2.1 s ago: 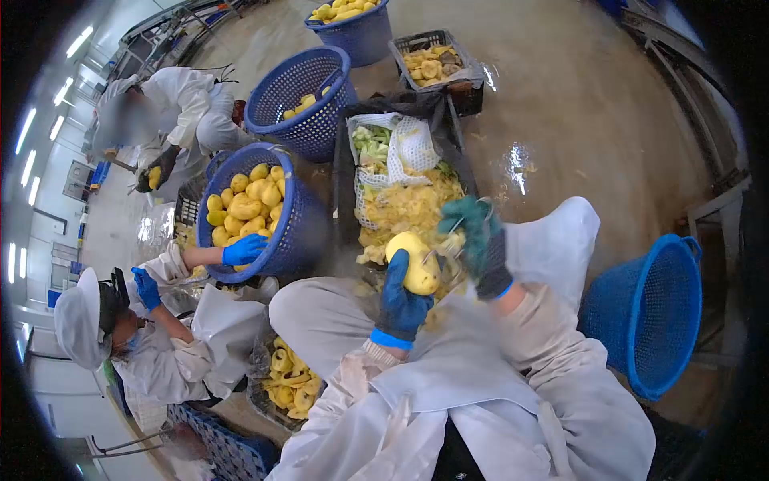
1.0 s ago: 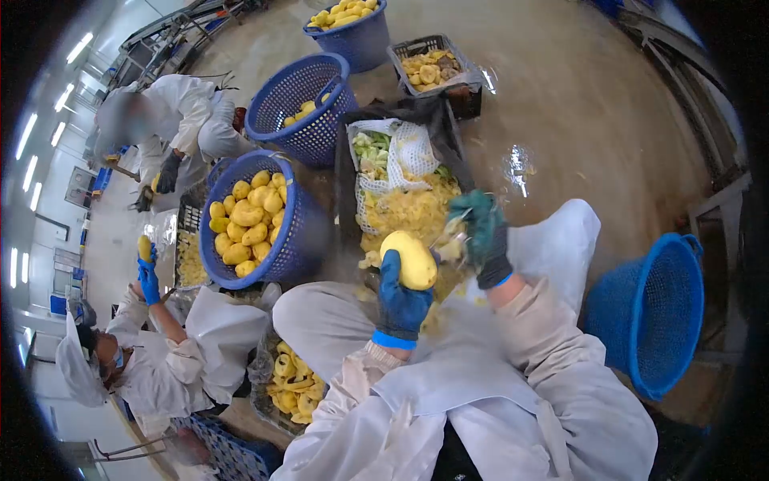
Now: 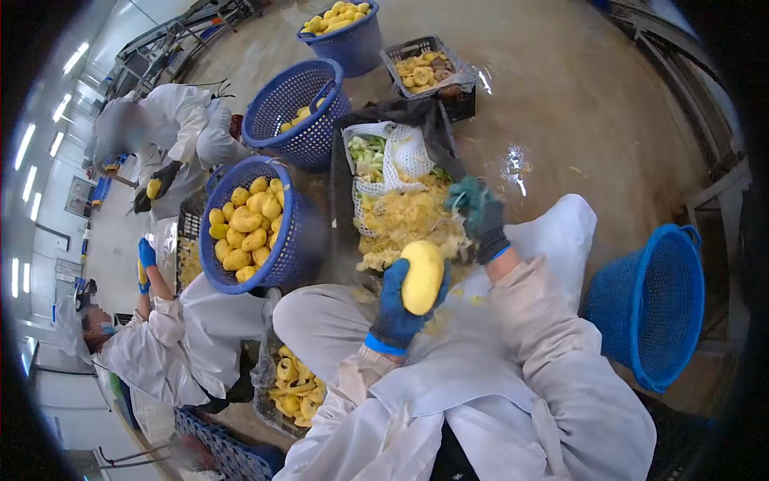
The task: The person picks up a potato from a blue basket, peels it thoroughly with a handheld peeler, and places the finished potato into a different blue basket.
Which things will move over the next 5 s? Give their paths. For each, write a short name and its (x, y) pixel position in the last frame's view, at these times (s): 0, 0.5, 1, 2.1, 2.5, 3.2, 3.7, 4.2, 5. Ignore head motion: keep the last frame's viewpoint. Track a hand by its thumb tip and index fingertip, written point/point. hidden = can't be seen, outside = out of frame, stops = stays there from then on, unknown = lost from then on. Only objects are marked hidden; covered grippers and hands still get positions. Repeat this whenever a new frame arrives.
peeled yellow potato: (422, 277) (427, 284) (422, 283) (414, 278) (417, 272) (423, 290) (415, 265) (417, 258) (400, 251)
metal handheld peeler: (461, 219) (443, 248) (436, 239) (435, 238) (440, 248) (429, 275) (445, 247) (445, 243) (453, 221)
left hand: (405, 266)/(424, 252) (413, 273)/(420, 245) (416, 282)/(410, 245) (431, 280)/(418, 255) (442, 284)/(425, 255) (403, 262)/(428, 250) (389, 247)/(412, 239) (389, 242)/(416, 238) (374, 239)/(399, 233)
right hand: (463, 189)/(455, 191) (461, 202)/(448, 204) (462, 192)/(453, 200) (457, 204)/(443, 210) (459, 208)/(440, 217) (445, 224)/(438, 229) (469, 210)/(454, 211) (472, 205)/(456, 210) (468, 189)/(456, 193)

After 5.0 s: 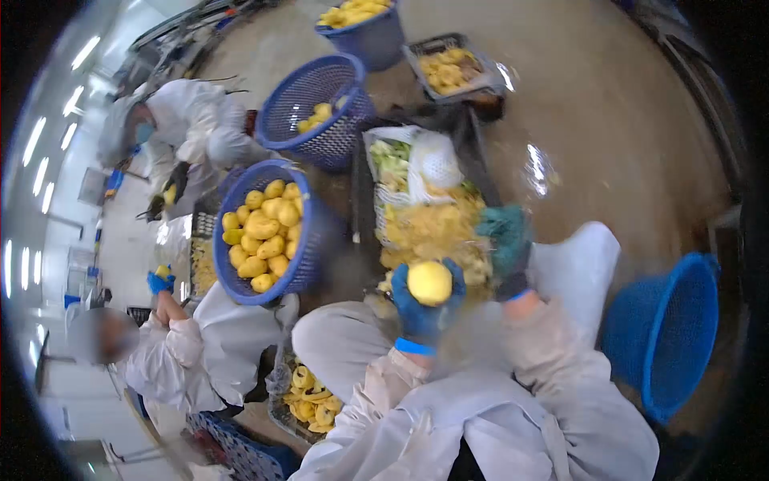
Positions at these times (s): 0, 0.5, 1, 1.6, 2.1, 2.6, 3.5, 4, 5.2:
peeled yellow potato: (429, 283) (252, 102) hidden hidden hidden hidden hidden hidden hidden
long yellow potato: hidden hidden (274, 205) (263, 205) (425, 289) (437, 310) (429, 303) (437, 310) (433, 297)
metal handheld peeler: (487, 253) (477, 252) (466, 247) (463, 251) (422, 270) (462, 246) (464, 277) (448, 304) (488, 252)
left hand: (402, 269)/(429, 263) (330, 158)/(329, 142) (285, 198)/(262, 208) (243, 204)/(267, 189) (388, 263)/(424, 250) (441, 321)/(427, 283) (400, 294)/(434, 277) (416, 301)/(440, 277) (411, 283)/(437, 271)
right hand: (505, 220)/(492, 221) (501, 204)/(491, 211) (486, 206)/(476, 215) (479, 210)/(473, 214) (421, 229)/(414, 231) (458, 211)/(451, 213) (472, 241)/(460, 241) (471, 245)/(456, 249) (483, 233)/(472, 231)

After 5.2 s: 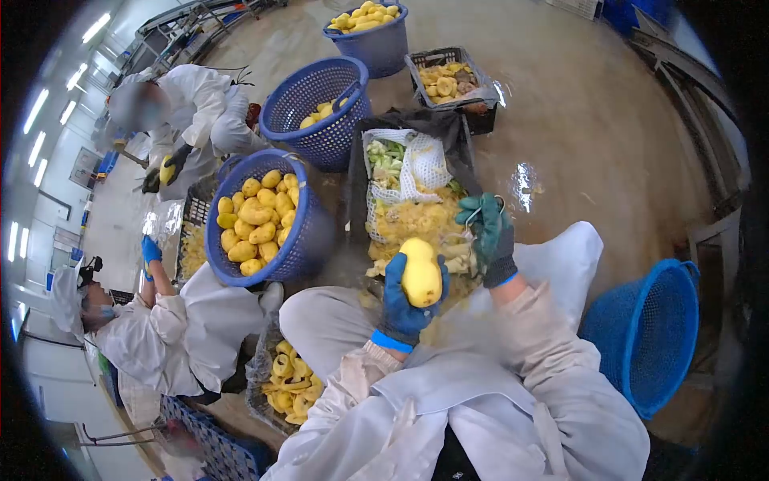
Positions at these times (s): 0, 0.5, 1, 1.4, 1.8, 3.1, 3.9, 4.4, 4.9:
long yellow potato: (421, 272) (414, 263) (417, 258) (411, 257) (413, 257) (425, 272) (438, 279) (441, 279) (435, 276)
metal handheld peeler: (472, 234) (472, 238) (456, 240) (461, 244) (469, 233) (473, 238) (452, 252) (448, 264) (445, 266)
left hand: (401, 257)/(425, 248) (396, 250)/(411, 244) (395, 251)/(410, 240) (405, 258)/(400, 239) (433, 261)/(406, 241) (420, 275)/(422, 255) (445, 277)/(439, 258) (455, 281)/(435, 257) (452, 272)/(444, 257)
right hand: (469, 216)/(458, 215) (475, 218)/(471, 213) (480, 213)/(468, 214) (484, 212)/(470, 213) (486, 203)/(472, 206) (486, 205)/(472, 205) (467, 215)/(455, 220) (476, 215)/(461, 217) (484, 215)/(465, 217)

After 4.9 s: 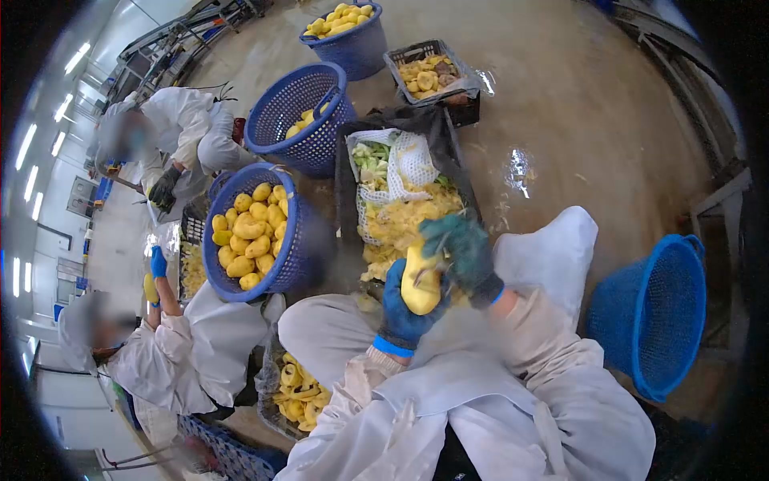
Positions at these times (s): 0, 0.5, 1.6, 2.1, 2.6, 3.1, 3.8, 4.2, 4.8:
long yellow potato: (421, 279) (427, 281) (434, 293) (434, 286) (436, 284) (425, 286) stops
metal handheld peeler: (433, 267) (435, 265) (437, 255) (439, 260) (445, 258) (447, 256) (450, 253) (459, 243) (449, 230)
left hand: (437, 274)/(429, 259) (439, 282)/(425, 262) (434, 300)/(433, 269) (441, 305)/(427, 266) (446, 305)/(426, 261) (435, 302)/(408, 258) (433, 302)/(401, 257) (432, 297)/(399, 256) (401, 279)/(424, 265)
right hand: (467, 212)/(449, 215) (462, 211)/(447, 210) (446, 208)/(432, 209) (445, 218)/(435, 221) (451, 217)/(445, 212) (457, 207)/(445, 215) (461, 211)/(452, 210) (457, 208)/(446, 207) (452, 206)/(436, 209)

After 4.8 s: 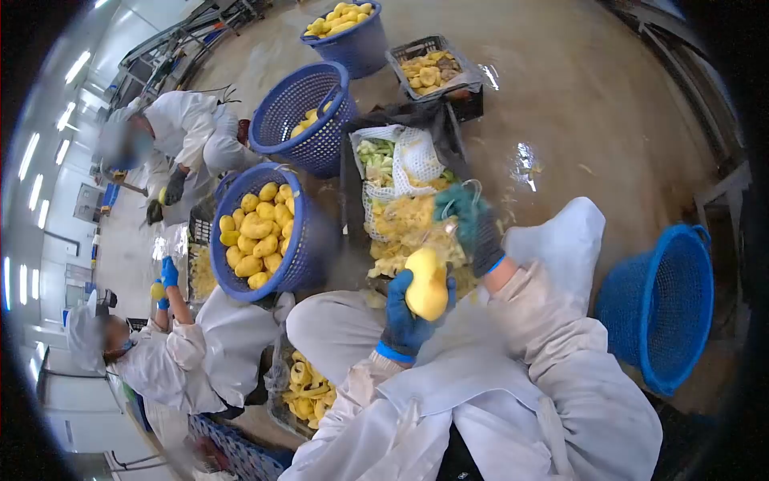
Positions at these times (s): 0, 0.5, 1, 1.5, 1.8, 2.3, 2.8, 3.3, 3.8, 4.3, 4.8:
metal handheld peeler: (453, 224) (432, 276) (440, 258) (447, 240) (441, 258) (472, 225) (473, 229) (439, 268) (468, 224) (472, 217) (476, 226)
left hand: (406, 273)/(429, 259) (402, 259)/(422, 248) (415, 269)/(429, 254) (407, 260)/(432, 248) (409, 263)/(436, 249) (406, 267)/(428, 252) (404, 262)/(423, 247) (407, 262)/(430, 250) (412, 262)/(437, 253) (421, 271)/(446, 266) (439, 286)/(438, 260)
right hand: (456, 199)/(440, 202) (456, 220)/(441, 219) (460, 206)/(447, 208) (466, 203)/(449, 208) (465, 204)/(448, 209) (486, 192)/(467, 198) (468, 213)/(449, 213) (445, 225)/(430, 231) (464, 204)/(447, 210) (472, 192)/(459, 196) (471, 199)/(461, 191)

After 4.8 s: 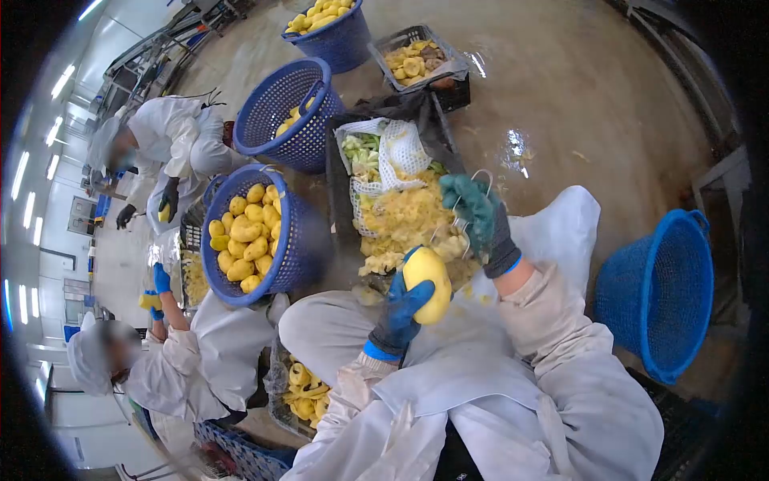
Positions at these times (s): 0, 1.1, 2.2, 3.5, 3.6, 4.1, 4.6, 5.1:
long yellow potato: (427, 284) (422, 284) (414, 270) (421, 285) (422, 285) (416, 290) (419, 290) (416, 285)
metal handheld peeler: (464, 220) (440, 234) (423, 266) (459, 216) (433, 258) (440, 235) (452, 226) (459, 227)
left hand: (428, 285)/(426, 257) (399, 271)/(422, 256) (396, 261)/(425, 251) (401, 269)/(432, 262) (398, 272)/(436, 267) (389, 281)/(434, 266) (407, 295)/(419, 260) (417, 299)/(403, 252)
right hand: (458, 193)/(447, 184) (441, 209)/(430, 209) (455, 208)/(437, 215) (465, 187)/(452, 192) (445, 210)/(434, 213) (466, 191)/(441, 197) (461, 180)/(444, 191) (467, 188)/(459, 203)

